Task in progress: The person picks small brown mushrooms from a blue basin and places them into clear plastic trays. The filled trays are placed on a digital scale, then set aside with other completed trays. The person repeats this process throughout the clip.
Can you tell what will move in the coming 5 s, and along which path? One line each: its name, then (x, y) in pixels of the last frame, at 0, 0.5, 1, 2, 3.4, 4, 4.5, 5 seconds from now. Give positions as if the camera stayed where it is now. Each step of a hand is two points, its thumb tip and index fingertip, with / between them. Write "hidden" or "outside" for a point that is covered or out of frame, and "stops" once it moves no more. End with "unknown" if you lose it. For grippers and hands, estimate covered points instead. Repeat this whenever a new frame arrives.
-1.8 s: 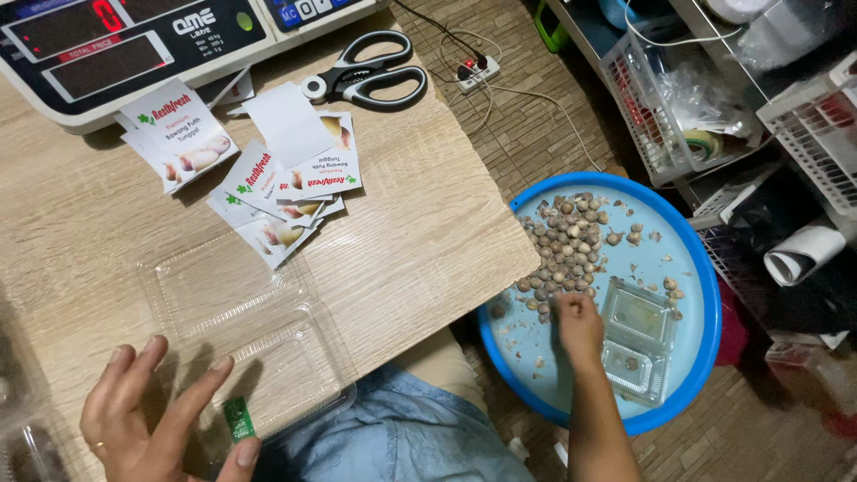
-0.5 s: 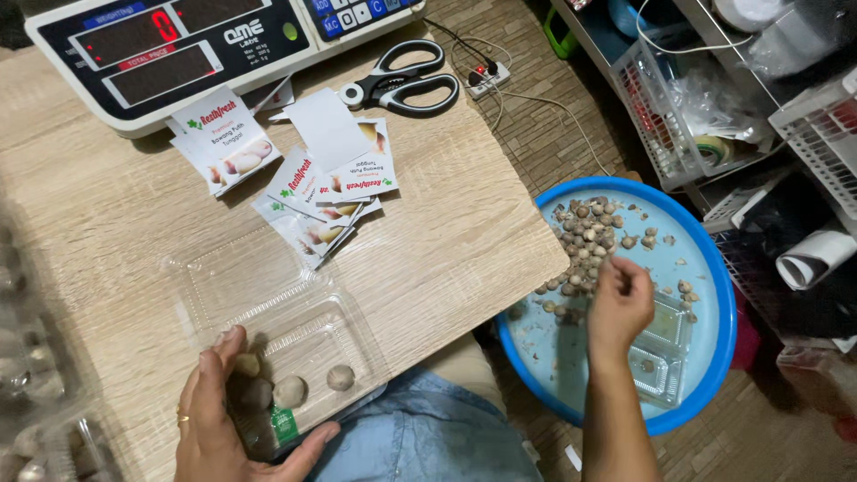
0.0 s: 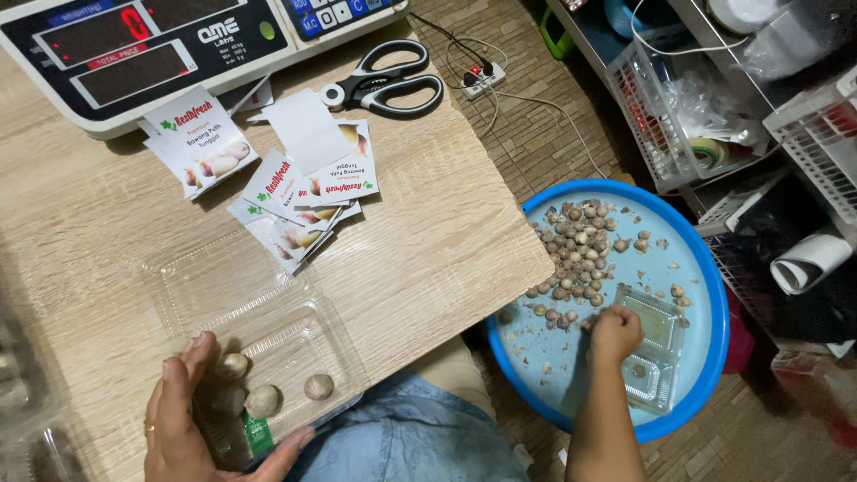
clear plastic clamshell tray: (252, 345) (254, 345) (254, 339) (255, 343) (238, 350) (210, 358) (235, 352) (242, 352)
handful of small brown bulbs: (596, 321) (596, 312) (573, 320) (560, 316) (302, 417) (266, 380) (271, 374) (271, 374)
left hand: (313, 428)/(163, 362) (315, 429)/(171, 356) (317, 426)/(172, 348) (307, 429)/(174, 354) (306, 460)/(194, 367) (263, 473)/(156, 378) (299, 469)/(257, 393) (288, 452)/(235, 370)
right hand: (614, 317)/(614, 305) (600, 302)/(603, 303) (571, 309)/(583, 318) (549, 316)/(558, 305) (291, 443)/(270, 422) (238, 419)/(239, 371) (559, 257)/(561, 246) (529, 364)/(534, 358)

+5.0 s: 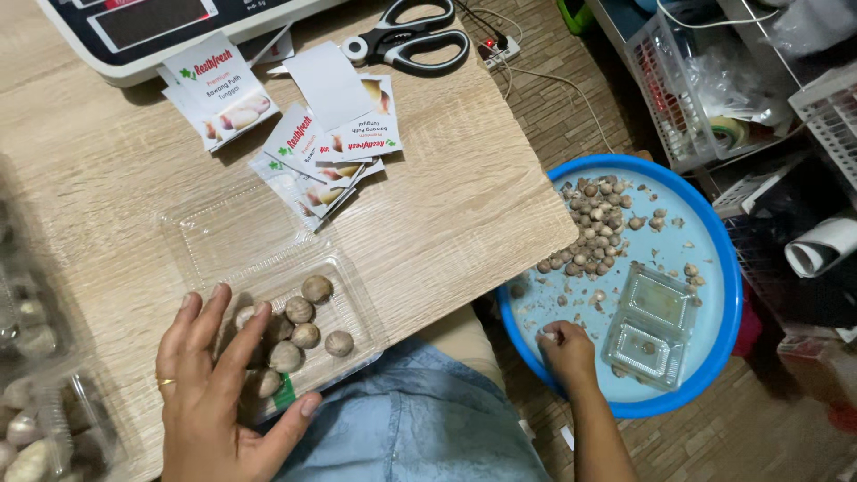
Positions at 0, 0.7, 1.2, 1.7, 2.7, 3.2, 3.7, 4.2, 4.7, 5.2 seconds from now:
clear plastic clamshell tray: (268, 297) (274, 303) (273, 303) (273, 302) (239, 310) (252, 302) (258, 297) (253, 292) (240, 307) (247, 306)
handful of small brown bulbs: (552, 337) (555, 286) (560, 285) (514, 294) (307, 334) (305, 355) (305, 355) (305, 355) (305, 355) hidden
handful of small brown bulbs: hidden hidden hidden hidden hidden hidden hidden hidden (435, 302) (296, 338)
left hand: (314, 398)/(262, 314) (310, 397)/(263, 320) (308, 392)/(263, 318) (316, 387)/(270, 315) (328, 388)/(270, 322) (298, 384)/(302, 322) (285, 404)/(247, 338) (255, 406)/(218, 333) (231, 378)/(217, 316) (253, 379)/(230, 315)
right hand: (540, 336)/(545, 330) (564, 281)/(560, 270) (565, 270)/(564, 269) (550, 251)/(558, 249) (303, 332)/(301, 301) (653, 237)/(656, 234) (559, 219)/(561, 214) (575, 206)/(581, 198) (413, 311)/(411, 292) (298, 376)/(289, 331)

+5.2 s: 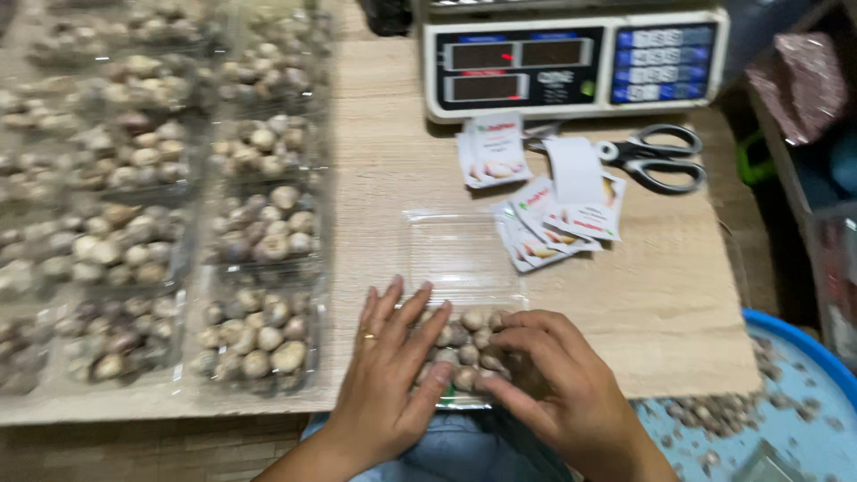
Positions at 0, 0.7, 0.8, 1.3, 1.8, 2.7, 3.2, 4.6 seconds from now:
clear plastic clamshell tray: (466, 308) (439, 308) (438, 306) (442, 307) (464, 306) (467, 308) (472, 305) outside
handful of small brown bulbs: hidden hidden hidden hidden (760, 420) (452, 357) (464, 350) outside
left hand: (447, 367)/(450, 309) (419, 357)/(425, 303) (420, 357)/(426, 303) (417, 354)/(424, 303) (424, 358)/(439, 305) (407, 383)/(426, 321) (417, 395)/(412, 339) (603, 6)/outside
right hand: (486, 383)/(495, 343) (687, 374)/(696, 361) (680, 380)/(690, 368) (667, 379)/(671, 375) (717, 391)/(738, 382) (440, 382)/(446, 329) (532, 344)/(550, 300) outside

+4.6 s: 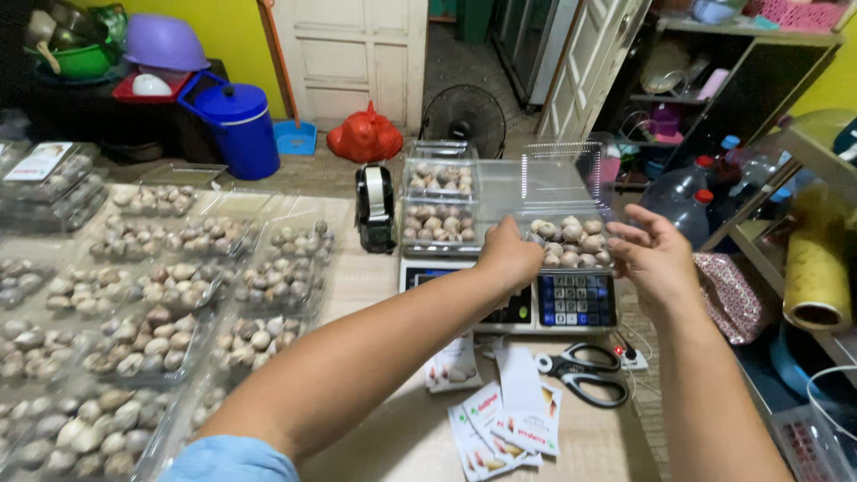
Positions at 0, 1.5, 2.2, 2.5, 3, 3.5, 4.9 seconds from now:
clear plastic clamshell tray: (568, 214) (545, 201) (545, 201) (545, 201) (545, 201) hidden hidden
handful of small brown bulbs: (570, 241) (550, 214) (550, 214) (550, 214) hidden hidden hidden
left hand: (530, 257)/(520, 232) outside outside outside outside outside outside
right hand: (610, 242)/(627, 210) (767, 306)/(788, 305) (605, 312)/(611, 301) (612, 312)/(619, 299) outside outside outside

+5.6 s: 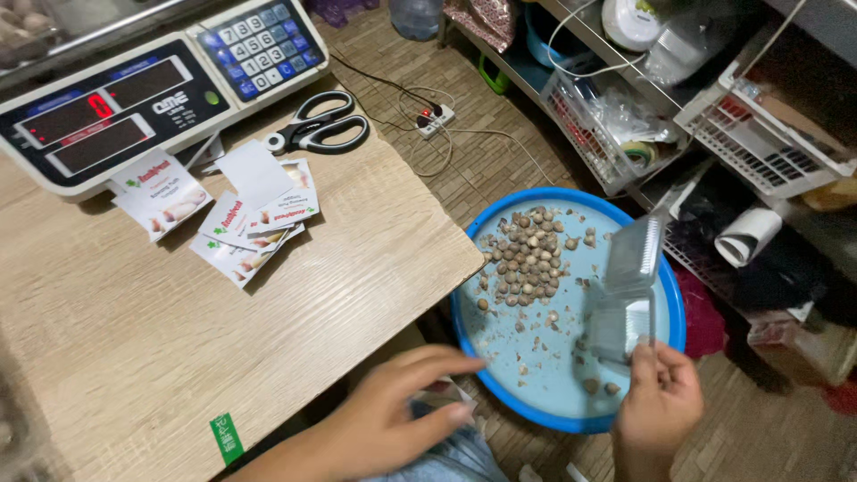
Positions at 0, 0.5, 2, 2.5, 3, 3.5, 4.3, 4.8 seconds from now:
clear plastic clamshell tray: (627, 292) (511, 304) (513, 351) (515, 363) (522, 368) (521, 365) (534, 329) (510, 328)
left hand: (466, 411)/(486, 368) (534, 373)/(484, 294) (547, 422)/(490, 283) (546, 439)/(502, 287) (546, 441)/(521, 299) (547, 433)/(524, 306) (540, 381)/(540, 347) (482, 337)/(494, 334)
right hand: (647, 348)/(651, 348) (531, 394)/(528, 385) (543, 421)/(537, 404) (546, 419)/(539, 421) (544, 399)/(534, 413) (548, 395)/(540, 416) (537, 390)/(527, 387) (711, 365)/(707, 359)

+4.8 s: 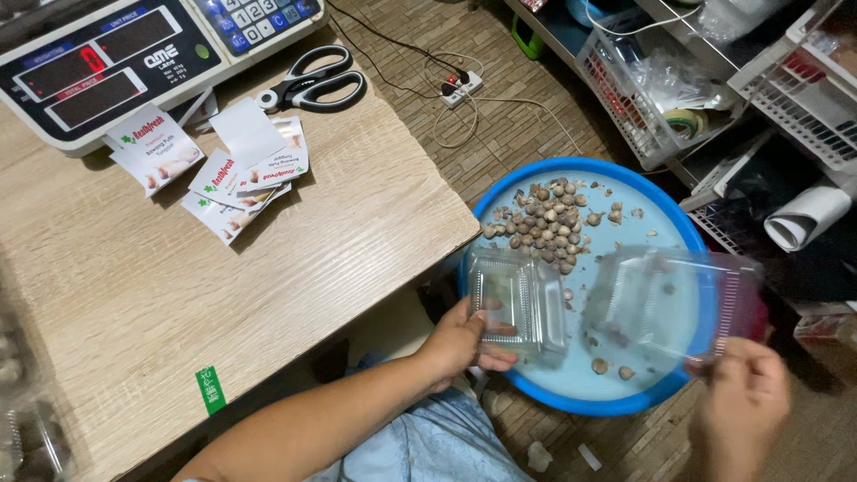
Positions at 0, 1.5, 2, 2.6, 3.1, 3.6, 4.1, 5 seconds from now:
clear plastic clamshell tray: (516, 303) (512, 251) (507, 248) (500, 271) (479, 314) (493, 283) (495, 272) (504, 268)
clear plastic clamshell tray: (669, 305) (571, 327) stops
left hand: (484, 310)/(498, 307) (503, 287)/(499, 250) (492, 283)/(500, 257) (440, 271)/(464, 212) (496, 310)/(487, 234) (512, 369)/(506, 259) (528, 383)/(513, 267) (524, 392)/(518, 271)
right hand: (732, 352)/(728, 346) (493, 361)/(492, 350) (497, 355)/(497, 349) (548, 351)/(539, 346) (519, 384)/(508, 331) (524, 349)/(523, 340) (537, 347)/(514, 346) (545, 355)/(523, 348)

